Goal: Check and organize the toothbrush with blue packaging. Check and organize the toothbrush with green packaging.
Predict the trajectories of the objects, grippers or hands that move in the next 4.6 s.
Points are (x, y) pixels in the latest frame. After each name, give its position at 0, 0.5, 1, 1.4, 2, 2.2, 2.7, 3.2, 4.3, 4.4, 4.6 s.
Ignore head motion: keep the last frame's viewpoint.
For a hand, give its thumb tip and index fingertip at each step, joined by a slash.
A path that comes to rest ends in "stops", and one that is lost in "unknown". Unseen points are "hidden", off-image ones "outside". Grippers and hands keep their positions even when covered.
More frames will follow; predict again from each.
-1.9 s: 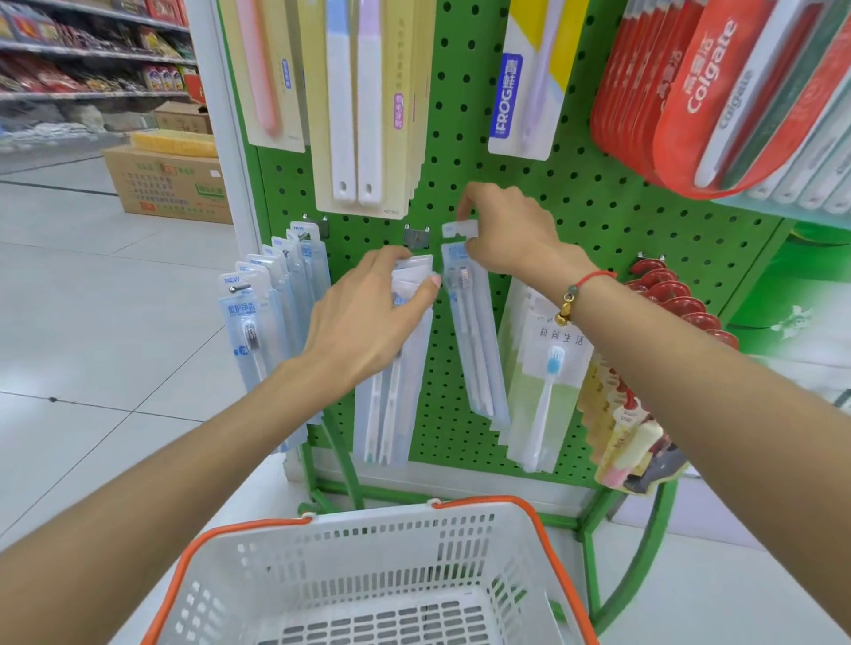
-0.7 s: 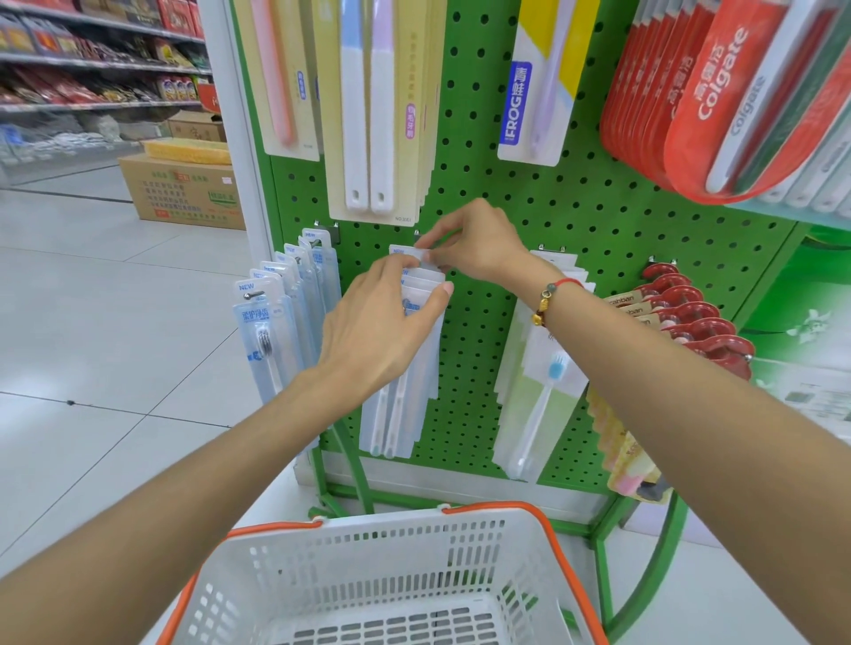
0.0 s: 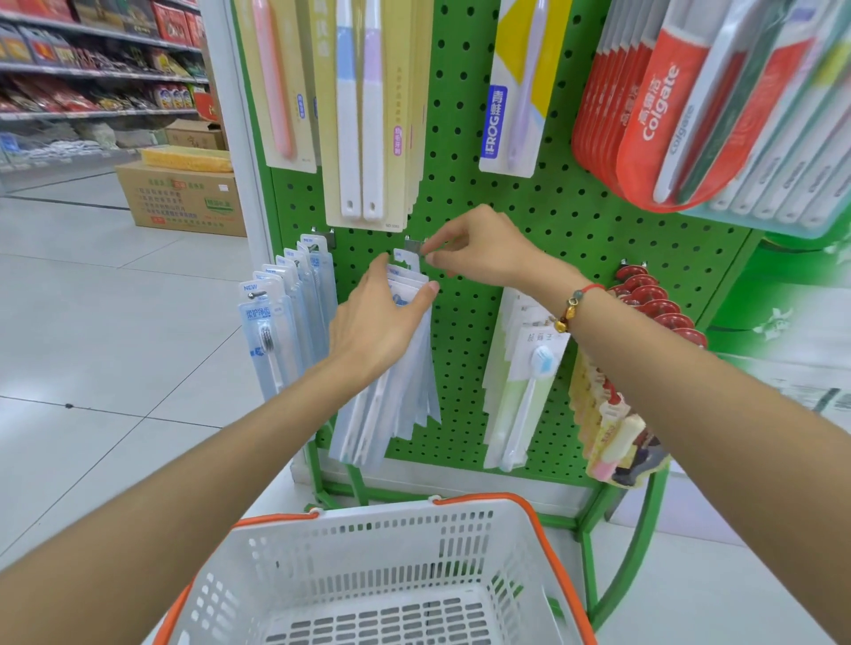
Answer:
green-white pack with blue-bristled toothbrush: (527, 396) (527, 396) (527, 396) (530, 398) (537, 416) (541, 424) (545, 418) (486, 511) (453, 495) (455, 495) (471, 506)
left hand: (432, 277)/(390, 254) (431, 315)/(374, 260) (459, 332)/(475, 295) (513, 359)/(508, 327) (524, 348)/(523, 335) (526, 352)/(525, 336) (529, 355)/(521, 348) (473, 475)/(482, 468) (426, 458)/(417, 440) (431, 458)/(427, 441) (453, 475)/(458, 451)
right hand: (426, 255)/(418, 254) (448, 273)/(432, 272) (609, 310)/(581, 281) (566, 334)/(569, 326) (583, 338)/(578, 334) (585, 338)/(577, 333) (578, 345)/(567, 335) (517, 408)/(505, 411) (480, 548)/(447, 482) (474, 527)/(450, 470) (479, 478)/(471, 444)

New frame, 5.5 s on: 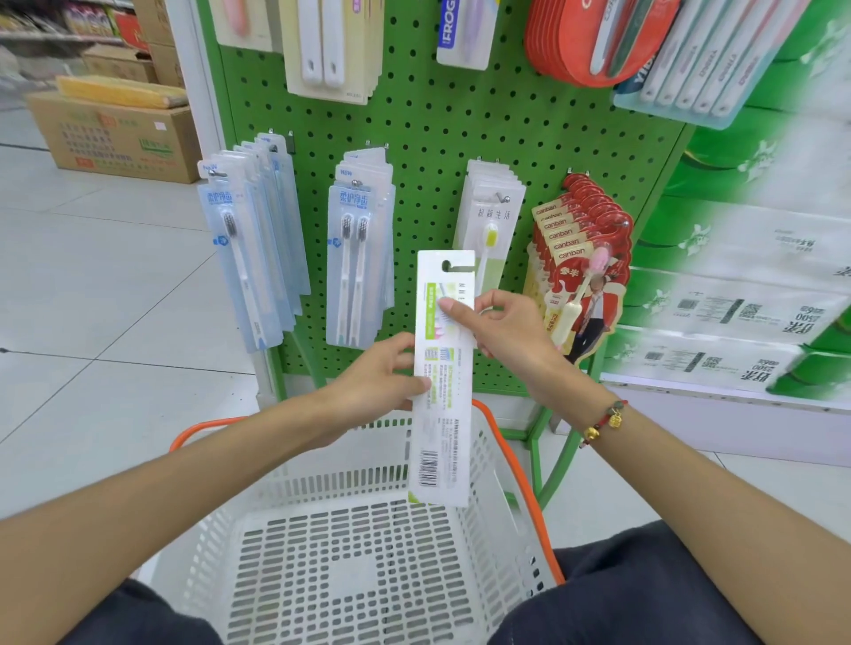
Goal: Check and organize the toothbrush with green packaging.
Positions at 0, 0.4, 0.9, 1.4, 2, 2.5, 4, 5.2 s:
green-white pack with blue-bristled toothbrush: (443, 376) (438, 383) (421, 337) (402, 304) (419, 334) (421, 346) (504, 282) (493, 268)
left hand: (431, 379)/(445, 348) (430, 361)/(447, 350) (402, 325)/(419, 308) (384, 305)/(399, 289) (415, 323)/(414, 316) (444, 341)/(413, 309) (493, 241)/(488, 237) (503, 185)/(513, 179)
right hand: (444, 296)/(469, 317) (473, 284)/(460, 320) (422, 342)/(427, 319) (435, 378)/(440, 348) (410, 406)/(412, 322) (444, 415)/(403, 373) (547, 224)/(559, 184) (507, 193)/(509, 184)

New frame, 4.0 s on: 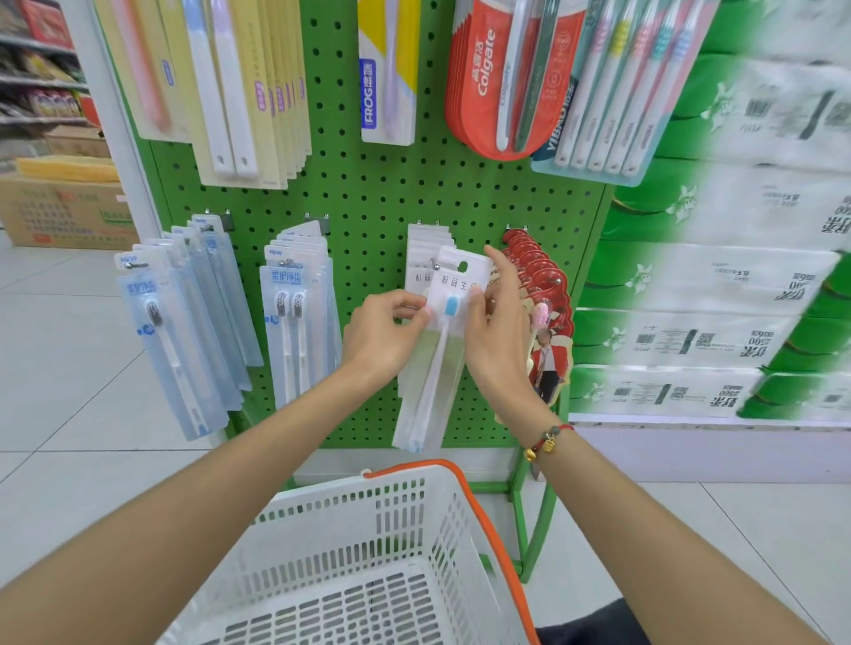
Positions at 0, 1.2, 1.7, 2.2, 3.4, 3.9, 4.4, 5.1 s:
green-white pack with blue-bristled toothbrush: (439, 352) (424, 339) stops
green-white pack with green-bristled toothbrush: hidden hidden (454, 336) (465, 331) (381, 475) (383, 476) (389, 464) (340, 392)
left hand: (432, 305)/(429, 300) (433, 252)/(444, 245) (434, 251)/(443, 250) (432, 273)/(442, 253) (378, 440)/(396, 433) (383, 419)/(392, 423) (377, 400)/(388, 399) (310, 349)/(313, 340)
right hand: (482, 285)/(490, 246) (442, 257)/(441, 248) (437, 256)/(441, 268) (463, 257)/(464, 262) (424, 381)/(420, 372) (409, 364)/(413, 359) (419, 359)/(400, 363) (383, 438)/(371, 394)

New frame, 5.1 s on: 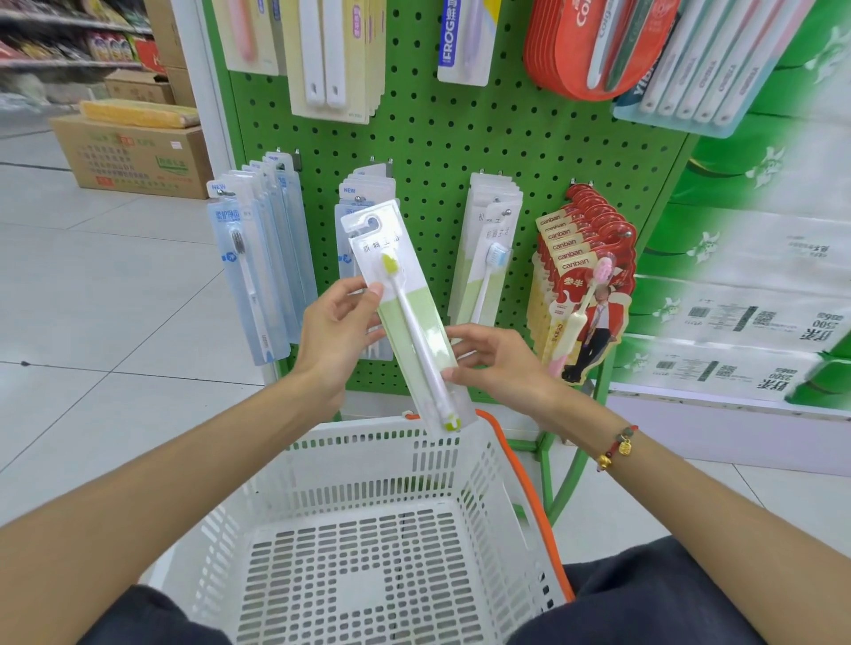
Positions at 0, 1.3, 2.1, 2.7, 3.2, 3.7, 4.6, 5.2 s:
green-white pack with green-bristled toothbrush: (411, 322) (423, 335) (442, 383) (417, 316) (407, 307) (436, 336) (424, 336) (525, 333)
left hand: (381, 283)/(382, 276) (427, 324)/(435, 307) (433, 356)/(444, 341) (399, 307)/(402, 289) (388, 299)/(387, 280) (426, 287)/(426, 294) (440, 313)/(418, 283) (507, 271)/(472, 242)
right hand: (440, 374)/(431, 332) (428, 365)/(422, 315) (478, 316)/(472, 327) (445, 351)/(441, 317) (439, 363)/(440, 307) (428, 379)/(432, 304) (477, 312)/(451, 279) (562, 243)/(562, 223)

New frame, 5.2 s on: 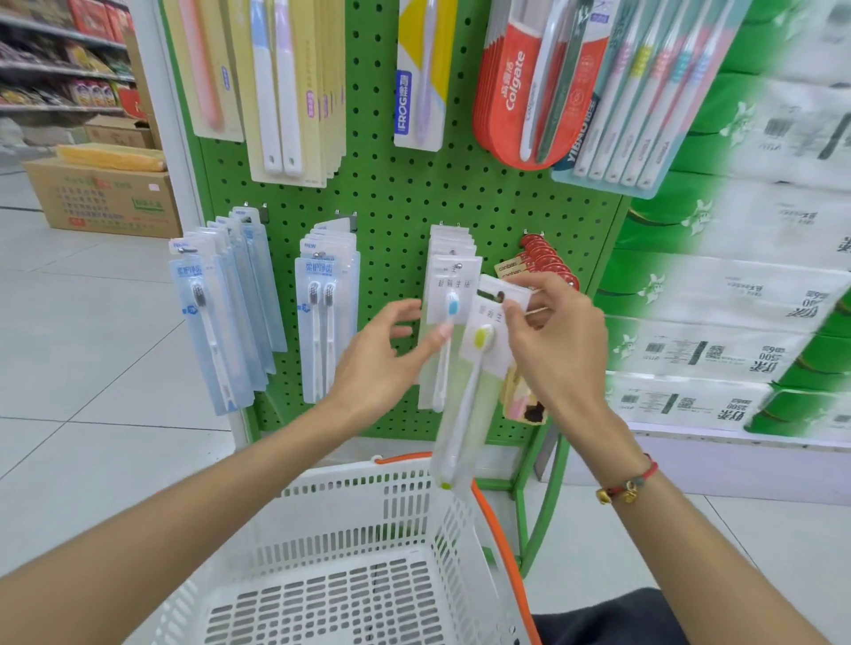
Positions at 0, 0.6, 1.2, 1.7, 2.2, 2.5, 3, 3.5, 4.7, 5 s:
green-white pack with blue-bristled toothbrush: (447, 332) (450, 329) (448, 360) (442, 325) stops
green-white pack with green-bristled toothbrush: (475, 383) (501, 360) (500, 334) (468, 328) (423, 327) (423, 327) hidden hidden hidden hidden
green-white pack with blue-bristled toothbrush: hidden hidden hidden hidden hidden hidden (483, 317) (483, 345) (396, 419) (408, 422)
left hand: (455, 324)/(426, 294) (448, 255)/(451, 255) (441, 258)/(451, 262) (445, 251)/(450, 251) (444, 245)/(455, 246) (445, 247)/(455, 248) (442, 250)/(454, 249) (420, 240)/(422, 227) (393, 375)/(402, 370) (396, 376)/(405, 368)
right hand: (507, 297)/(506, 277) (522, 264)/(513, 241) (486, 256)/(474, 241) (464, 252)/(452, 248) (469, 244)/(464, 241) (452, 247)/(455, 246) (486, 246)/(481, 246) (504, 259)/(498, 235) (400, 350)/(445, 307) (412, 339)/(434, 307)

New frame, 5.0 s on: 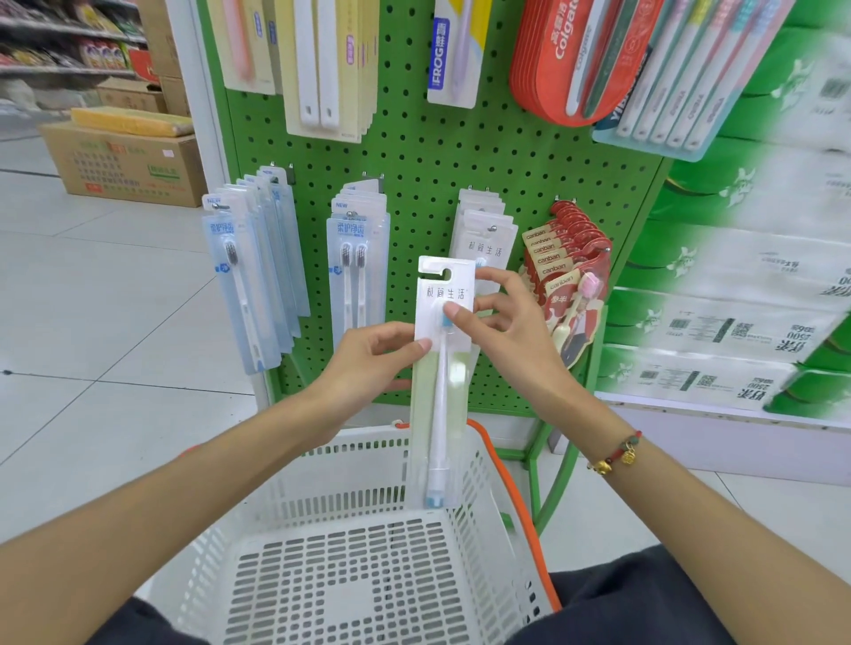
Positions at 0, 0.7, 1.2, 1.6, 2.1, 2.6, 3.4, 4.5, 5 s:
green-white pack with blue-bristled toothbrush: (440, 382) (428, 364) (432, 346) (410, 323) (412, 313) (420, 333) (431, 377) (444, 375) (401, 304)
left hand: (429, 337)/(438, 330) (404, 318)/(412, 309) (423, 348)/(423, 328) (400, 325)/(397, 306) (403, 324)/(400, 303) (444, 332)/(428, 306) (430, 359)/(452, 354) (436, 359)/(453, 350) (382, 301)/(389, 293)
right hand: (447, 299)/(469, 269) (431, 339)/(436, 306) (439, 334)/(448, 304) (433, 375)/(426, 326) (436, 401)/(428, 336) (437, 421)/(416, 329) (439, 338)/(445, 318) (473, 300)/(473, 305) (450, 347)/(447, 301)

